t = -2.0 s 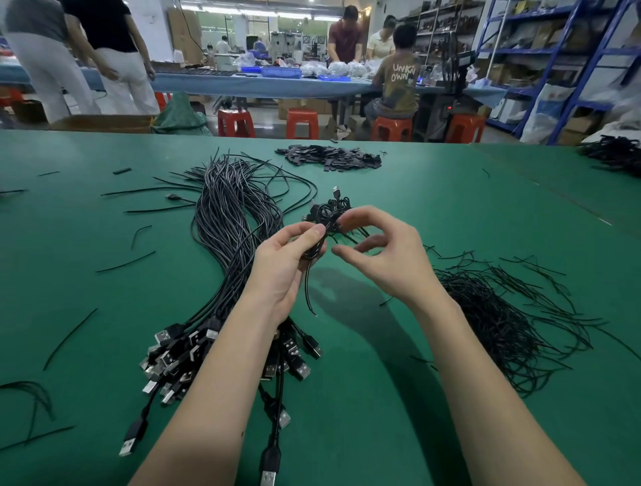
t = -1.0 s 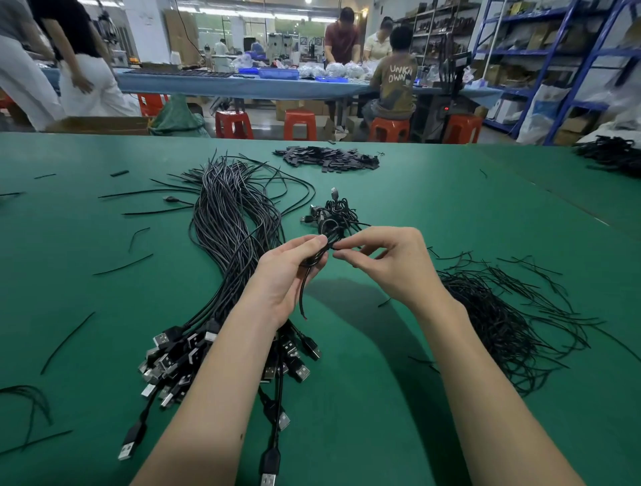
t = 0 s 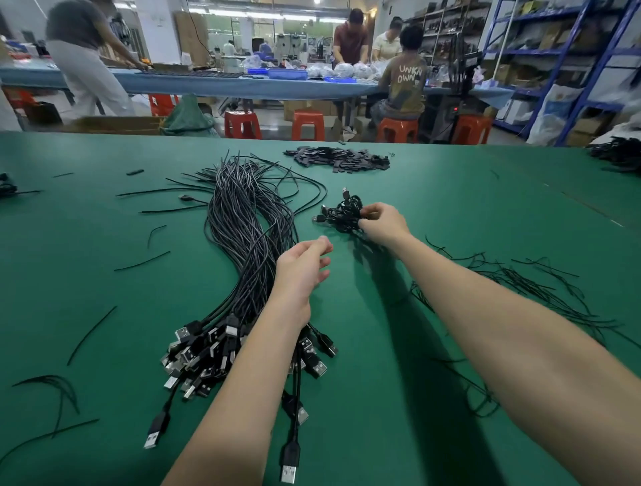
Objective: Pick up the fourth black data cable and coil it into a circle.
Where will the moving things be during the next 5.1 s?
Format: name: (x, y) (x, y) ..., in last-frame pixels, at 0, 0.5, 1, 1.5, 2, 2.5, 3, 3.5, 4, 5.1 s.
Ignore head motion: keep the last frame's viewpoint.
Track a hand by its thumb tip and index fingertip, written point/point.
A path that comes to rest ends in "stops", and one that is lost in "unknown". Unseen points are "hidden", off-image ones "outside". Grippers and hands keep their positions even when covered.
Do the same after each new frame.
black USB data cable: hidden hidden (330, 301) (360, 267) (369, 275) (353, 285) (378, 250) (342, 267) (348, 277) (324, 237)
left hand: (324, 237)/(330, 243) (325, 238)/(332, 245) (324, 232)/(340, 249) (358, 250)/(348, 296) (329, 207)/(336, 226) (354, 222)/(351, 252) (341, 222)/(367, 252) (314, 200)/(359, 197) (367, 246)/(395, 281) (327, 199)/(378, 209)
right hand: (363, 221)/(360, 214) (368, 231)/(365, 222) (331, 300)/(331, 307) (359, 274)/(362, 283) (366, 231)/(342, 303) (365, 276)/(377, 275) (376, 230)/(374, 231) (350, 298)/(360, 296) (391, 228)/(383, 248) (348, 296)/(354, 300)

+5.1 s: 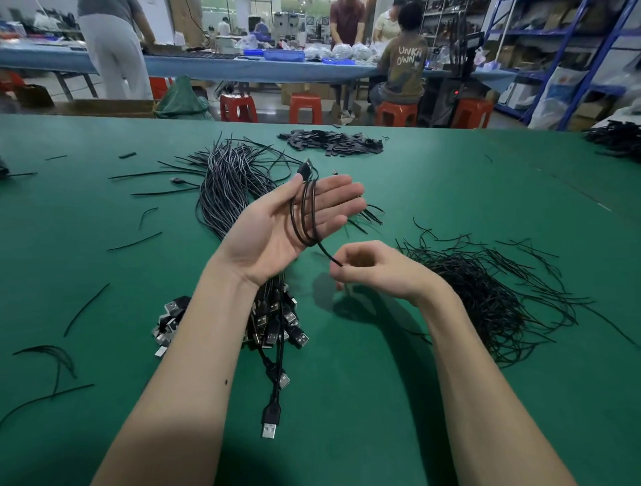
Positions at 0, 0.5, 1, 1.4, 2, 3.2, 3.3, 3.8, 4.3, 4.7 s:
black USB data cable: (306, 215) (324, 263) (314, 218) (311, 225) (342, 236) (337, 218) (338, 218) (366, 229) (338, 235) (335, 233)
black twist tie: hidden hidden hidden hidden hidden hidden hidden hidden (390, 271) (372, 237)
left hand: (308, 178)/(356, 188) (337, 231)/(348, 255) (302, 188)/(335, 195) (301, 190)/(314, 202) (333, 199)/(329, 221) (332, 234)/(331, 230) (333, 232)/(334, 230) (355, 219)/(356, 226) (331, 236)/(327, 235) (327, 234)/(324, 235)
right hand: (331, 274)/(337, 277) (356, 230)/(362, 241) (326, 235)/(331, 261) (319, 258)/(323, 265) (342, 223)/(335, 227) (331, 216)/(329, 208) (331, 211)/(328, 209) (362, 207)/(367, 225) (405, 273)/(386, 264) (371, 237)/(374, 240)

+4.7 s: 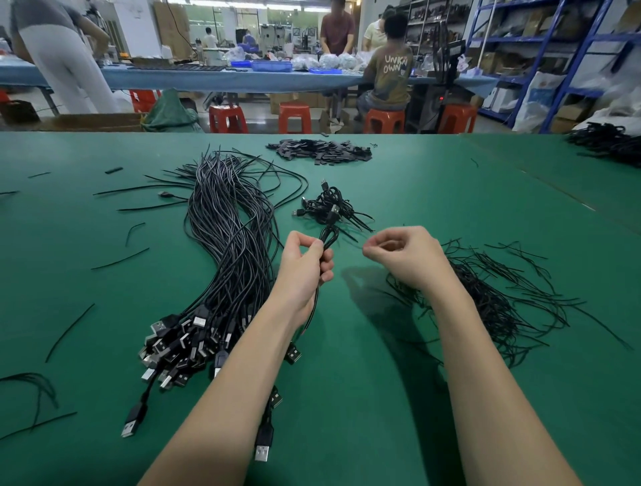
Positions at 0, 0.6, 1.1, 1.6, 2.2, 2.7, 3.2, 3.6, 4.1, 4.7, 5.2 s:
black USB data cable: (325, 243) (327, 239) (330, 243) (321, 235) (354, 297) (332, 266) (329, 249) (329, 255) (336, 240) (323, 249) (320, 245)
black twist tie: (363, 246) (322, 239) (328, 240) (336, 241) (358, 278) (343, 255) (341, 241) (333, 244) (343, 231) (329, 240) (327, 236)
left hand: (317, 245)/(314, 246) (320, 243)/(320, 246) (319, 234)/(321, 247) (316, 226)/(319, 233) (360, 287)/(354, 297) (344, 257)/(345, 256) (327, 233)/(342, 241) (334, 245)/(340, 247) (343, 236)/(327, 236) (327, 235)/(324, 237) (322, 230)/(322, 234)
right hand: (362, 246)/(364, 249) (335, 243)/(329, 242) (333, 242)/(326, 241) (336, 253)/(340, 244) (357, 274)/(365, 254) (354, 255)/(349, 252) (346, 237)/(346, 243) (339, 241)/(336, 241) (346, 228)/(346, 231) (332, 240)/(335, 240) (334, 242)/(333, 228)

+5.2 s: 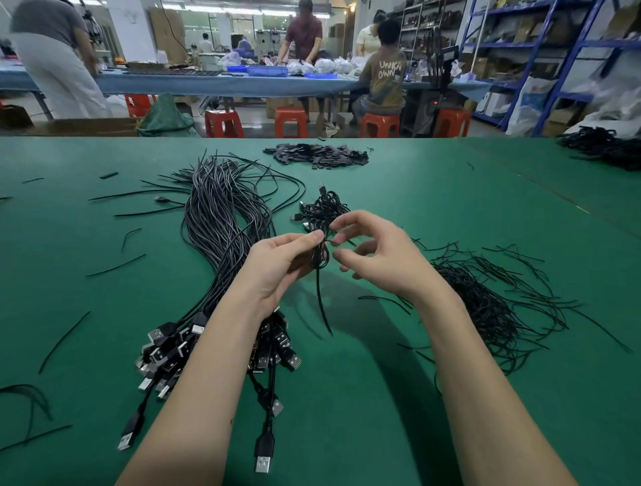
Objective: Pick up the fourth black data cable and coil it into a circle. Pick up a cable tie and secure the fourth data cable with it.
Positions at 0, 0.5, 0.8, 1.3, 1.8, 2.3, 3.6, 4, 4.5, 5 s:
black USB data cable: (319, 251) (324, 251) (320, 254) (330, 255) (320, 251) (320, 244) (307, 205) (314, 209) (328, 214) (328, 214)
black twist tie: (327, 240) (334, 245) (327, 245) (341, 248) (329, 244) (330, 234) hidden hidden hidden hidden
left hand: (321, 235)/(321, 239) (332, 240)/(324, 244) (325, 240)/(322, 246) (337, 244)/(329, 248) (323, 239)/(326, 246) (325, 232)/(316, 237) (298, 236)/(297, 238) (301, 240)/(302, 242) (283, 231)/(291, 248) (286, 222)/(295, 238)
right hand: (334, 247)/(333, 233) (336, 246)/(333, 254) (328, 251)/(330, 243) (340, 251)/(339, 257) (333, 249)/(334, 245) (328, 241)/(331, 246) (321, 207)/(313, 207) (313, 234)/(320, 216) (315, 290)/(312, 290) (281, 320)/(281, 307)

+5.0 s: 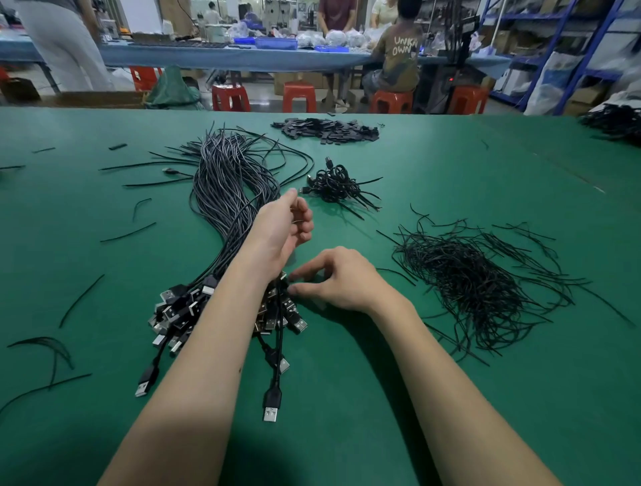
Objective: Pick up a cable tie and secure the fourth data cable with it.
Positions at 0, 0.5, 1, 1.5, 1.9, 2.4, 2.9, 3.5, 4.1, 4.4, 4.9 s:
black USB data cable: (284, 284) (350, 238) (343, 240) (348, 259) (335, 248) (335, 212) (333, 247) (310, 208) (336, 246) (336, 223) (329, 213)
left hand: (294, 192)/(303, 207) (345, 211)/(349, 252) (319, 177)/(322, 202) (284, 171)/(284, 188) (329, 187)/(314, 221) (309, 181)/(341, 184) (349, 211)/(373, 248) (295, 177)/(334, 179) (343, 228)/(345, 261) (325, 198)/(344, 226) (308, 180)/(305, 200)
right hand: (288, 287)/(288, 275) (367, 233)/(355, 244) (354, 203)/(324, 237) (343, 238)/(322, 257) (345, 252)/(355, 251) (342, 234)/(349, 227) (360, 229)/(369, 225) (324, 249)/(323, 267) (371, 234)/(369, 220) (340, 222)/(333, 213) (351, 224)/(344, 225)

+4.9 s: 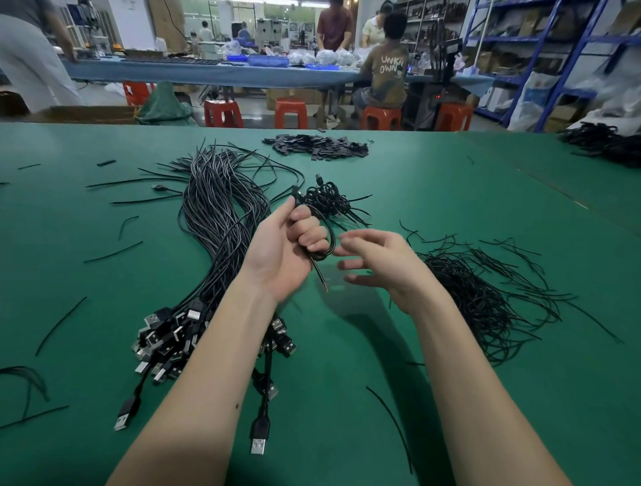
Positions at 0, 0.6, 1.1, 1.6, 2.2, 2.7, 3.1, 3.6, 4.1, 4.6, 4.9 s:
black USB data cable: (319, 233) (337, 230) (335, 221) (352, 245) (325, 246) (325, 244) (323, 244) (322, 234) (329, 228) stops
black twist tie: hidden hidden hidden hidden (372, 267) (339, 220) (325, 240) (327, 237) (325, 222) (336, 240) (337, 240)
left hand: (298, 200)/(295, 220) (330, 216)/(342, 230) (333, 232)/(340, 247) (341, 238)/(341, 246) (319, 242)/(317, 244) (320, 242)/(326, 239) (317, 243)/(323, 243) (312, 227)/(318, 236) (326, 223)/(320, 234) (326, 221)/(324, 237) (328, 220)/(325, 235)
right hand: (340, 243)/(334, 244) (349, 227)/(345, 225) (331, 226)/(335, 211) (354, 223)/(357, 236) (376, 264)/(378, 268) (346, 224)/(353, 220) (334, 245)/(333, 244) (336, 237)/(331, 236) (362, 227)/(359, 240) (338, 239)/(339, 252) (338, 250)/(344, 256)

